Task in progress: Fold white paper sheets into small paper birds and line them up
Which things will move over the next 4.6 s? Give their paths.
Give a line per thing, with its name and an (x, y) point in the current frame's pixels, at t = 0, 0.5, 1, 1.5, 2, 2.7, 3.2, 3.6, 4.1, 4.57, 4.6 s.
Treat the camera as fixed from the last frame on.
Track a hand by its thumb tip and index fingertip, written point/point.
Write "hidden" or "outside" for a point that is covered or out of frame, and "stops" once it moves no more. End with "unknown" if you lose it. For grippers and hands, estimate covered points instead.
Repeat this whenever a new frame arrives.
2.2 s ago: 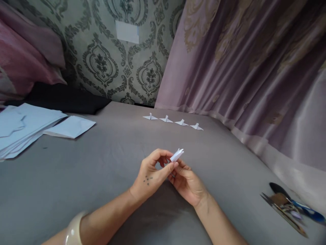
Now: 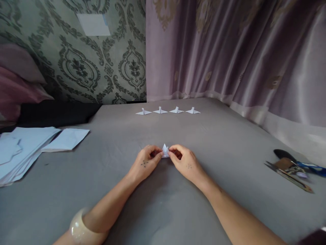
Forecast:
left hand: (163, 153)/(163, 154) (162, 158)/(164, 152) (159, 152)/(163, 154) (161, 152)/(162, 155) (163, 152)/(163, 154) (160, 154)/(160, 147) (145, 147)/(150, 143) (141, 147)/(148, 142) (157, 151)/(161, 153) (157, 155)/(160, 147) (157, 156)/(160, 147)
right hand: (170, 153)/(168, 152) (168, 159)/(165, 158) (165, 153)/(163, 154) (163, 158)/(164, 153) (168, 152)/(167, 154) (177, 150)/(170, 145) (178, 147)/(172, 145) (177, 148)/(171, 145) stops

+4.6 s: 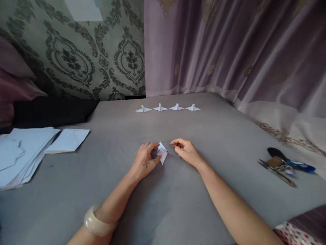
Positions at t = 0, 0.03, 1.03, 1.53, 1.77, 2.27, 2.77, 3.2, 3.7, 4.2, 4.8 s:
left hand: (158, 156)/(161, 148) (158, 156)/(161, 147) (162, 152)/(164, 148) (163, 151)/(165, 152) (162, 151)/(165, 153) stops
right hand: (176, 148)/(170, 145) (175, 148)/(170, 145) (172, 153)/(168, 152) (169, 152)/(166, 152) (165, 148)/(165, 153) (167, 149)/(165, 152) unknown

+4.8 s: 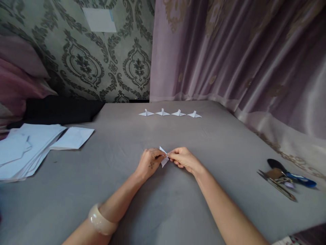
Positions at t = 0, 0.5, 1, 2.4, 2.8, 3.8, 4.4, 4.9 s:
left hand: (164, 155)/(167, 158) (159, 151)/(161, 152) (156, 152)/(156, 147) (162, 153)/(164, 151) (163, 153)/(164, 153) (163, 154)/(166, 154) stops
right hand: (168, 156)/(169, 158) (172, 149)/(176, 154) (172, 150)/(170, 152) (169, 155)/(165, 154) (169, 155)/(164, 155) (165, 152)/(165, 155) unknown

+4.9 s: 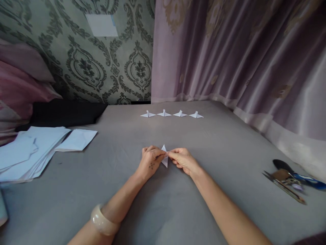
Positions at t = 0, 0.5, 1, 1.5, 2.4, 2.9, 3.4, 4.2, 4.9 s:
left hand: (166, 155)/(168, 155) (166, 155)/(169, 155) (166, 155)/(169, 157) (163, 155)/(167, 149) (164, 153)/(167, 153) (154, 149)/(159, 140) (161, 153)/(164, 151) (163, 156)/(166, 156) (163, 156)/(168, 155)

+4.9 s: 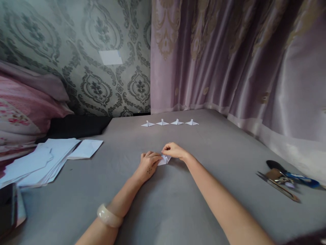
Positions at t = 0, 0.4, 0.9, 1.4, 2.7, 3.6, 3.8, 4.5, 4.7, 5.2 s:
white folded paper bird: (165, 159) (165, 159) (166, 159) (165, 159) (132, 126) stops
left hand: (160, 159)/(165, 159) (159, 160)/(164, 159) (160, 165)/(166, 164) (162, 166)/(165, 162) (131, 126)/(128, 124) (137, 126)/(133, 124) (136, 126)/(133, 124) (130, 134)/(127, 132) (123, 139)/(121, 137) (135, 126)/(132, 124)
right hand: (162, 152)/(163, 154) (172, 156)/(168, 155) (171, 168)/(166, 164) (172, 169)/(163, 162) (178, 160)/(171, 158) (177, 159)/(171, 158) stops

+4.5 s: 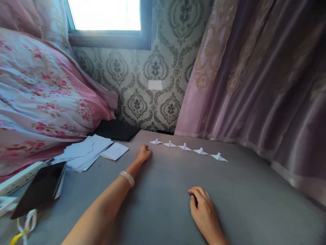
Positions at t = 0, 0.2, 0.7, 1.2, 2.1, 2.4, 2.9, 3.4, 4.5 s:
white folded paper bird: (156, 142) (156, 142) (157, 142) (160, 139) (181, 183) (183, 186) (175, 180) (156, 143) (158, 142)
left hand: (151, 149)/(149, 146) (145, 153)/(143, 150) (157, 143)/(155, 141) (159, 138)/(159, 139) (179, 182)/(178, 182) (180, 186)/(180, 187) (172, 176)/(171, 178) (156, 142)/(153, 140) (158, 141)/(154, 140)
right hand: (195, 196)/(188, 193) (195, 197)/(188, 193) (194, 196)/(188, 194) (194, 195)/(187, 193) (184, 189)/(180, 191) (185, 187)/(183, 186) (180, 190)/(179, 186) (177, 197)/(172, 194) (178, 197)/(173, 195)

